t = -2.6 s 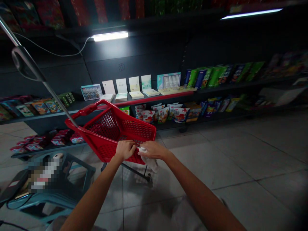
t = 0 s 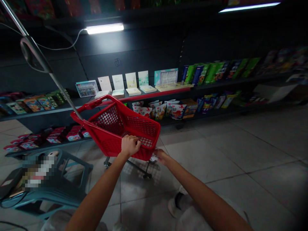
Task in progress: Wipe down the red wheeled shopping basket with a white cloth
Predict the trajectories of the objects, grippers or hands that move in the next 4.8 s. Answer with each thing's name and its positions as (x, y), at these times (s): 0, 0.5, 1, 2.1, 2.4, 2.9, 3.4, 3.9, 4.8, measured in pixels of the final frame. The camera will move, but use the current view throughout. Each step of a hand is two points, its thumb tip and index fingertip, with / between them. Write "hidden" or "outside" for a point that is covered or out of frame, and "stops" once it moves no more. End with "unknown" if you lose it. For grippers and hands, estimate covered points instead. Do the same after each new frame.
white cloth: (154, 157) (158, 143) (162, 129) (160, 144) (160, 124) (149, 130) (145, 137) (140, 138) (135, 135)
left hand: (138, 141)/(136, 145) (138, 141)/(136, 145) (140, 137)/(138, 140) (145, 133)/(140, 136) (139, 138)/(134, 142) (123, 142)/(126, 142) (120, 134)/(121, 127) (112, 130)/(109, 123) (109, 130)/(104, 123)

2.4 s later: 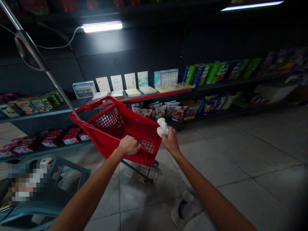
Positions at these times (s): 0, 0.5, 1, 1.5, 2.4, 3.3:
white cloth: (162, 128) (150, 135) (146, 143) (141, 144) (135, 141) (115, 133)
left hand: (140, 144)/(134, 148) (122, 148)/(125, 149) (119, 139)/(120, 132) (111, 134)/(107, 127) (106, 135)/(102, 127) (105, 136)/(100, 128)
right hand: (164, 135)/(164, 128) (155, 139)/(151, 134) (148, 144)/(146, 142) (144, 147)/(141, 143) (137, 142)/(134, 139) (110, 122)/(110, 118)

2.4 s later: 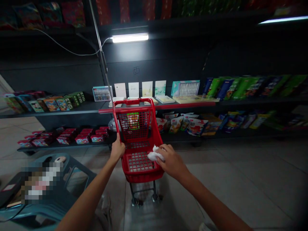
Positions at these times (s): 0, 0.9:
white cloth: (155, 155) (129, 140)
right hand: (157, 156)/(154, 153) (125, 128)/(126, 124)

